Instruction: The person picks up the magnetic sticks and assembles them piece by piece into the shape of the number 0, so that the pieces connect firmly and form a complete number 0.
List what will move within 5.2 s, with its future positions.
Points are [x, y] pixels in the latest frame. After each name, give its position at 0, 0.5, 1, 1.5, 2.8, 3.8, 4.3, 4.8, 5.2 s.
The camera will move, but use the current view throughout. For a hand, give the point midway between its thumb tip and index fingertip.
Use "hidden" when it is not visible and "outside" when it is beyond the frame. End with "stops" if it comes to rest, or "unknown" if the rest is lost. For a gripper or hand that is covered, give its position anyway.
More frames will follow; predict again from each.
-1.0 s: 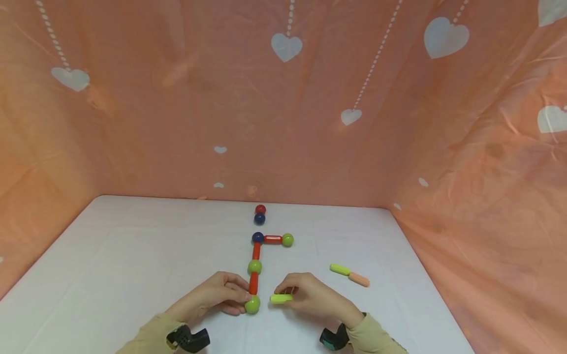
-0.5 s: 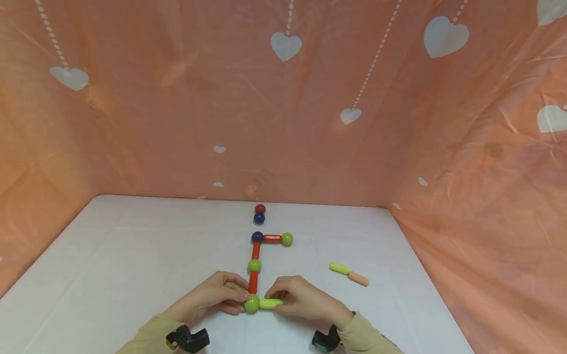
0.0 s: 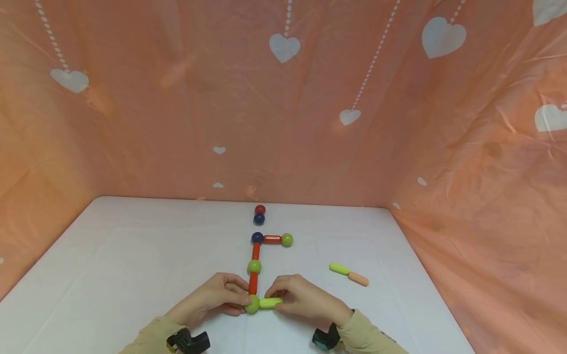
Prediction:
dark blue magnetic ball: [259, 219] [259, 219] [259, 219] [259, 220] [265, 220] [301, 269] [301, 297] [291, 303] [289, 303]
right hand: [265, 305] [269, 276] [265, 221] [255, 219] [259, 222] [297, 271] [294, 298] [285, 304] [283, 306]

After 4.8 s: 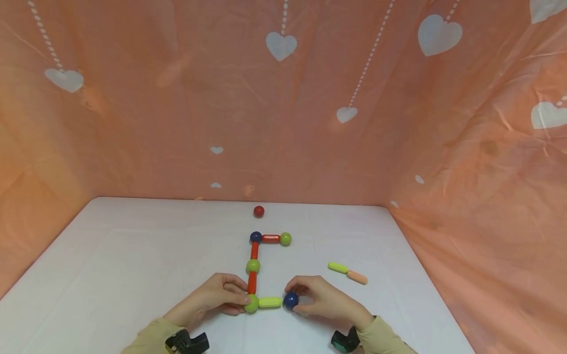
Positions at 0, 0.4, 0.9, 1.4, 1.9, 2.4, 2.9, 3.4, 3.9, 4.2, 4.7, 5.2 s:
peach magnetic stick: [357, 277] [357, 277] [357, 277] [357, 277] [357, 277] [358, 273] [345, 272] [306, 267] [291, 277] [288, 280] stops
right hand: [285, 302] [283, 304] [304, 284] [346, 270] [345, 277] [343, 275] [335, 268] [301, 260] [286, 270] [284, 273] [285, 277] [284, 279]

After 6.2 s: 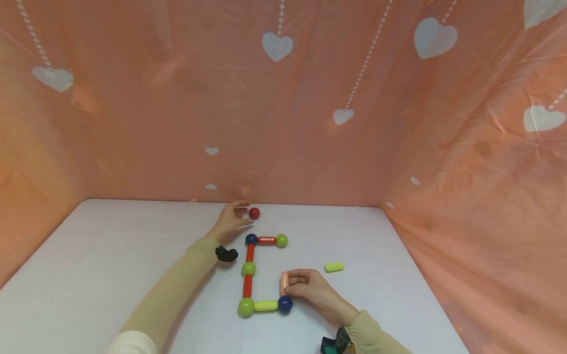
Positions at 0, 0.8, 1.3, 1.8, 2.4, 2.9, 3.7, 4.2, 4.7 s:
red magnetic ball: [254, 213] [252, 215] [249, 225] [264, 250] [279, 263] stops
left hand: [247, 212] [249, 215] [246, 224] [261, 248] [276, 261] [279, 262] [271, 256] [251, 255] [240, 258]

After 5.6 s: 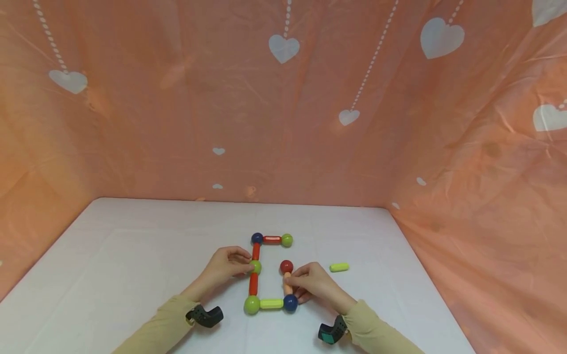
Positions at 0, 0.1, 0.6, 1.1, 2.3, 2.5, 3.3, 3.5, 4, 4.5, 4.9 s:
lime green magnetic stick: [339, 267] [339, 267] [339, 267] [339, 267] [336, 265] [331, 256] [299, 244] [294, 246] [289, 250] stops
right hand: [282, 283] [282, 283] [299, 270] [334, 255] [331, 266] [324, 258] [295, 241] [290, 243] [285, 246] stops

